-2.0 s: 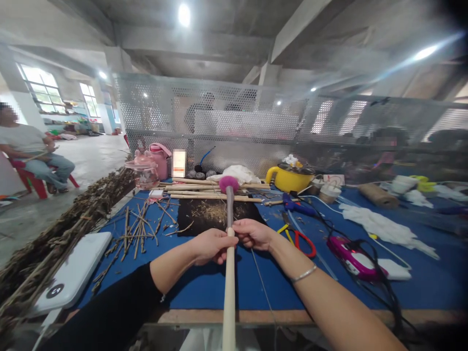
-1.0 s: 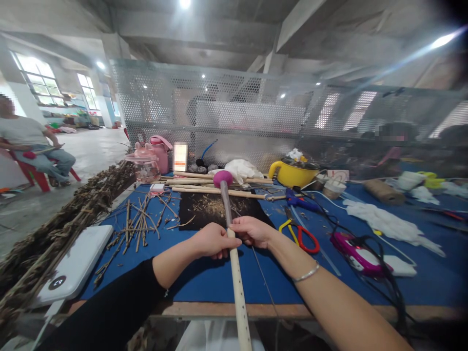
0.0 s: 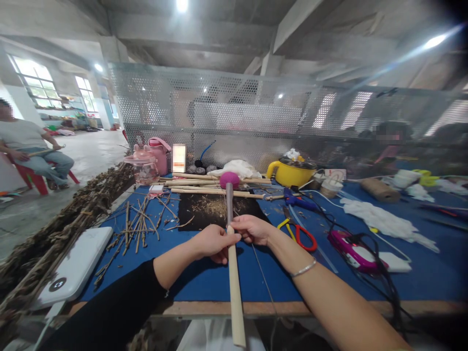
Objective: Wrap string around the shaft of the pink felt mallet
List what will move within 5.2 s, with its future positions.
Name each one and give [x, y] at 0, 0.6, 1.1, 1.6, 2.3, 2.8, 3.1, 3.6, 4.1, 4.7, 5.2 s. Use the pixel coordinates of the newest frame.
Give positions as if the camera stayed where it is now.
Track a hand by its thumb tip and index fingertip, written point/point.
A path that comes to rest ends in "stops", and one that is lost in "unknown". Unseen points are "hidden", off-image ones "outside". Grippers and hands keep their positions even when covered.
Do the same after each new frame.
left hand: [243, 237]/[232, 250] [242, 233]/[231, 252] [246, 240]/[237, 250] [242, 237]/[230, 247] [244, 228]/[234, 243] [244, 237]/[230, 246] [238, 235]/[226, 247] [242, 234]/[229, 250] [241, 229]/[227, 241] [239, 232]/[231, 245] [239, 235]/[224, 246]

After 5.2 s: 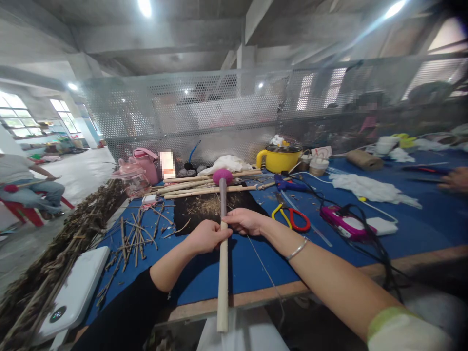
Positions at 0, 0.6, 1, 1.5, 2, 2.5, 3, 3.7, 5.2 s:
pink felt mallet with wooden shaft: [224, 230] [247, 212] [254, 199] [246, 205] [233, 221] [227, 223] [232, 229] [230, 229] [227, 231]
thin twine string: [260, 261] [264, 253] [263, 231] [260, 232] [259, 254] [258, 258] [264, 256] [263, 260] [262, 262]
left hand: [233, 229]/[222, 243] [205, 190]/[201, 187] [207, 182]/[201, 182] [202, 178]/[197, 176] [241, 215]/[233, 226] [235, 218]/[228, 225] [240, 222]/[236, 232] [240, 225]/[236, 234] [237, 235]/[233, 242]
right hand: [221, 219]/[229, 224] [237, 202]/[241, 206] [247, 189]/[248, 196] [240, 196]/[248, 201] [226, 208]/[231, 217] [221, 212]/[226, 219] [232, 219]/[235, 222] [227, 218]/[229, 221] [223, 220]/[228, 223]

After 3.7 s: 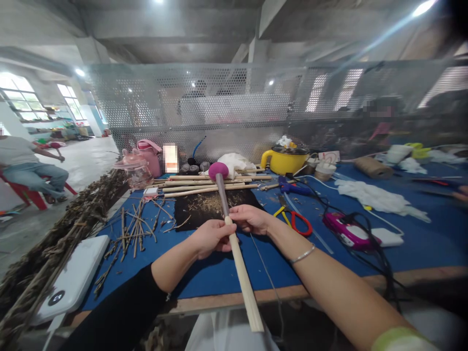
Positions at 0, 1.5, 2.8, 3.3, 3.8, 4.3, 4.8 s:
pink felt mallet with wooden shaft: [230, 228] [227, 230] [223, 216] [223, 202] [223, 208] [219, 210] [220, 212]
thin twine string: [262, 261] [260, 264] [259, 258] [256, 251] stops
left hand: [241, 225]/[236, 233] [238, 235]/[233, 241] [225, 208]/[230, 219] [228, 199]/[228, 208] [229, 208]/[224, 212] [226, 212]/[221, 208] [228, 213]/[221, 207]
right hand: [229, 217]/[230, 220] [224, 219]/[229, 222] [226, 207]/[230, 212] [224, 196]/[224, 199] [223, 200]/[226, 203] [221, 202]/[221, 203] [221, 204]/[223, 207]

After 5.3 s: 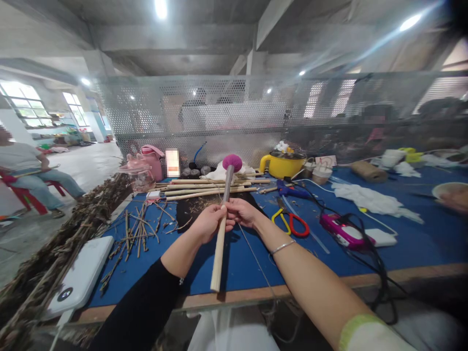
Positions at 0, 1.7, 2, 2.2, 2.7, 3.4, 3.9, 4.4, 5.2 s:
pink felt mallet with wooden shaft: [223, 214] hidden [198, 200] [206, 201] [206, 202] [207, 203] [216, 205] [219, 207] [223, 210]
thin twine string: [253, 253] hidden [230, 257] [229, 255] [228, 254] [236, 250] [240, 257] stops

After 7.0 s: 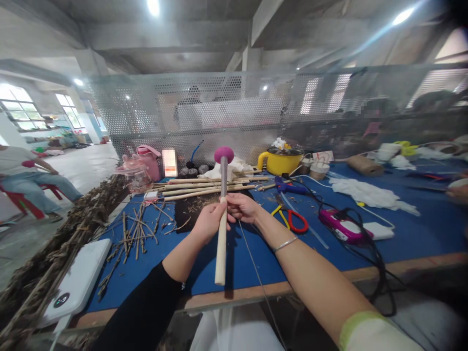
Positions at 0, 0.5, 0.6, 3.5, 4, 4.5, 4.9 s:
pink felt mallet with wooden shaft: [223, 208] [220, 209] [222, 208] [212, 211] stops
thin twine string: [249, 253] [250, 253] [249, 252] [244, 253] [243, 254] [239, 248] [239, 250]
left hand: [227, 202]/[231, 215] [228, 209]/[221, 215] [227, 202]/[226, 213] [213, 202]/[217, 211] stops

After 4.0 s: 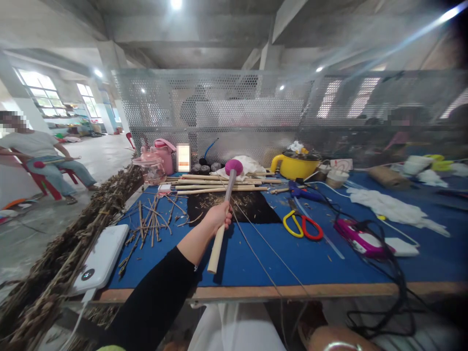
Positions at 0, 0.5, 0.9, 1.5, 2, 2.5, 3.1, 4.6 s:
pink felt mallet with wooden shaft: [225, 209] [225, 208] [224, 206] [225, 209] [232, 208] [234, 204] [238, 201] [237, 201]
thin twine string: [255, 253] [252, 247] [251, 248] [261, 253] [264, 252] [266, 249] stops
left hand: [229, 199]/[232, 209] [228, 198]/[230, 209] [228, 199]/[230, 209] [220, 194]/[230, 204] [245, 209]/[235, 207] [241, 202]/[240, 206] [243, 199]/[240, 201] [242, 203]/[239, 199]

